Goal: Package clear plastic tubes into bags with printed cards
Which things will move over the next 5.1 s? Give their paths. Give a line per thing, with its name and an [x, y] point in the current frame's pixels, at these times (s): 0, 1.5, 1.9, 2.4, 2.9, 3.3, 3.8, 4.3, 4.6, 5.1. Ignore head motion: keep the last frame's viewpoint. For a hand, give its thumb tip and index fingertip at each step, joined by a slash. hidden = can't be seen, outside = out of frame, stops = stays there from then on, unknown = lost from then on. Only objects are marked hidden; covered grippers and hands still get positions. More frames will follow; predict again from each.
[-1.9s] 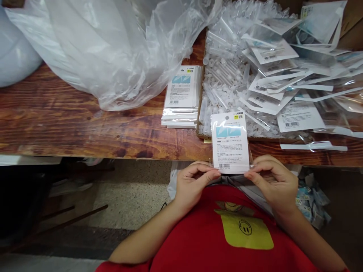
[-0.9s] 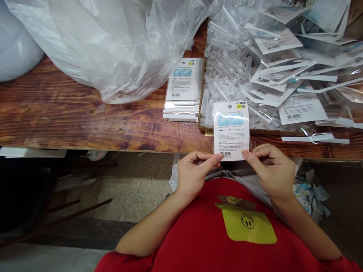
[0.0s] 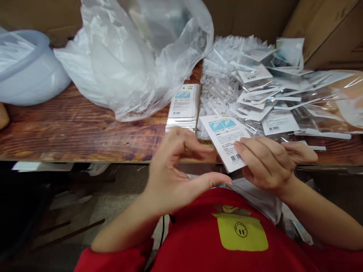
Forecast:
clear tube packet with printed card: [228, 141] [279, 140] [299, 122] [291, 89] outside hidden hidden hidden hidden hidden
clear tube packet with printed card: hidden hidden hidden hidden hidden [289, 46] [237, 100] [222, 123] [221, 122] [228, 125]
white adhesive backing strip: hidden hidden hidden hidden hidden hidden [238, 130] [240, 144] [240, 150] [241, 162]
left hand: [230, 169]/[209, 153] [263, 154]/[253, 137] [289, 112]/[286, 114] [291, 101]/[279, 95] [254, 73]/[250, 33] [246, 88]/[240, 57] [237, 102]/[243, 117] [236, 146]/[229, 160] [237, 147]/[228, 157] [237, 145]/[233, 156]
right hand: [240, 158]/[229, 147] [282, 145]/[285, 124] [304, 109]/[300, 116] [293, 82]/[292, 94] outside [295, 52]/[301, 43] [249, 127]/[249, 135] [229, 157]/[230, 162] [230, 153]/[230, 159] [246, 163]/[250, 169]

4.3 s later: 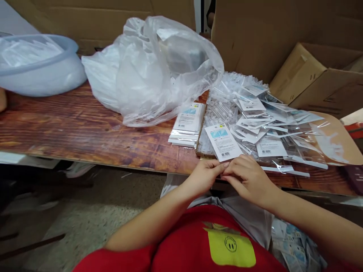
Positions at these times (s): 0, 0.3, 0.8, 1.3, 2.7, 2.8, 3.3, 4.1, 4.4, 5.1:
clear tube packet with printed card: [223, 142] [222, 141] [228, 144] [228, 142] [239, 266] outside outside outside outside [285, 258]
white adhesive backing strip: [237, 163] [237, 169] [237, 179] hidden hidden hidden hidden hidden hidden hidden
left hand: [234, 164]/[226, 176] [235, 165]/[225, 174] [235, 163]/[229, 173] [231, 162]/[222, 167] [225, 203]/[227, 196] [229, 221]/[230, 216] [239, 262]/[224, 247] [259, 263]/[249, 239] [287, 266]/[277, 243] [269, 214]/[256, 196]
right hand: [226, 173]/[226, 178] [227, 170]/[227, 176] [242, 181]/[245, 187] unknown

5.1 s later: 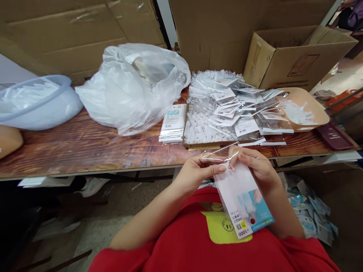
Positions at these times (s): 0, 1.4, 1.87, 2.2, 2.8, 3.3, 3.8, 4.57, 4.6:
clear tube packet with printed card: [242, 196] [208, 147] [206, 147] [206, 146] [206, 146] [203, 145] [206, 138] [209, 154] [210, 153]
left hand: [228, 169]/[224, 163] [199, 168]/[202, 167] [203, 169]/[201, 169] [202, 167]/[199, 166] [204, 163]/[196, 168] [203, 160]/[193, 168] [197, 159]/[185, 146] [206, 147]/[197, 145] [205, 147]/[198, 145]
right hand: [238, 156]/[232, 168] [218, 166]/[220, 163] [216, 164]/[221, 164] [214, 163]/[219, 163] [214, 159]/[222, 161] [211, 160]/[205, 156] [217, 144]/[208, 138] [219, 152]/[217, 139] [219, 151]/[217, 138]

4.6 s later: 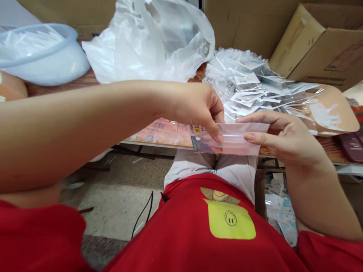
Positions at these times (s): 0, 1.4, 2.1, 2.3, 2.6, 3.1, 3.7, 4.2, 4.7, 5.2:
clear tube packet with printed card: [228, 139] [253, 128] hidden hidden hidden hidden hidden hidden hidden hidden
clear tube packet with printed card: hidden hidden hidden hidden [254, 65] [225, 114] [231, 193] [232, 194] [227, 170] [223, 111]
white adhesive backing strip: hidden hidden hidden hidden hidden [237, 53] [228, 148] [224, 148] [220, 133] [221, 143]
left hand: [222, 133]/[214, 128] [248, 124]/[248, 121] [230, 93]/[225, 94] [233, 90]/[228, 94] [233, 92]/[226, 97] [214, 89]/[212, 71] [221, 183]/[222, 179] [221, 181]/[223, 181] [216, 141]/[215, 137] [204, 119]/[216, 112]
right hand: [243, 137]/[241, 123] [267, 115]/[265, 127] [280, 51]/[291, 31] [257, 70]/[249, 68] [256, 59]/[250, 68] [245, 93]/[247, 95] [230, 176]/[234, 177] [233, 176]/[237, 179] [233, 144]/[229, 142] [235, 118]/[232, 124]

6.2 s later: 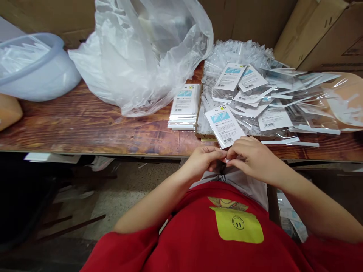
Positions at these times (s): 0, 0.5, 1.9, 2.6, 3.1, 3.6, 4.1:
clear tube packet with printed card: [225, 127] [221, 127] [218, 122] [221, 136] [224, 140] [223, 136] [220, 135]
left hand: [230, 154]/[227, 158] [231, 154]/[226, 156] [212, 146]/[217, 145] [211, 161]/[216, 162] [219, 165]/[219, 163] [219, 157]/[214, 157] [218, 153]/[209, 156]

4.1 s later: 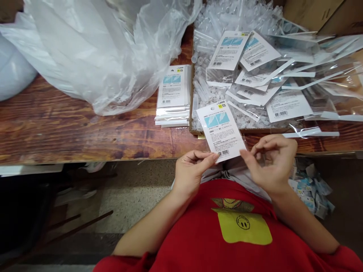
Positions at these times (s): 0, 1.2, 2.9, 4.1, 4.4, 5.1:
clear tube packet with printed card: [221, 131] [265, 156] outside hidden hidden hidden
clear tube packet with printed card: [289, 107] [289, 107] [289, 107] [288, 114] stops
left hand: [220, 154]/[210, 157] [245, 168]/[237, 157] [279, 143]/[271, 145] [292, 138]/[267, 150] [290, 139]/[269, 149] [281, 137]/[273, 149]
right hand: [238, 154]/[257, 148] [287, 163]/[275, 138] outside [279, 147]/[277, 151] [281, 149]/[277, 152] [281, 152]/[282, 152]

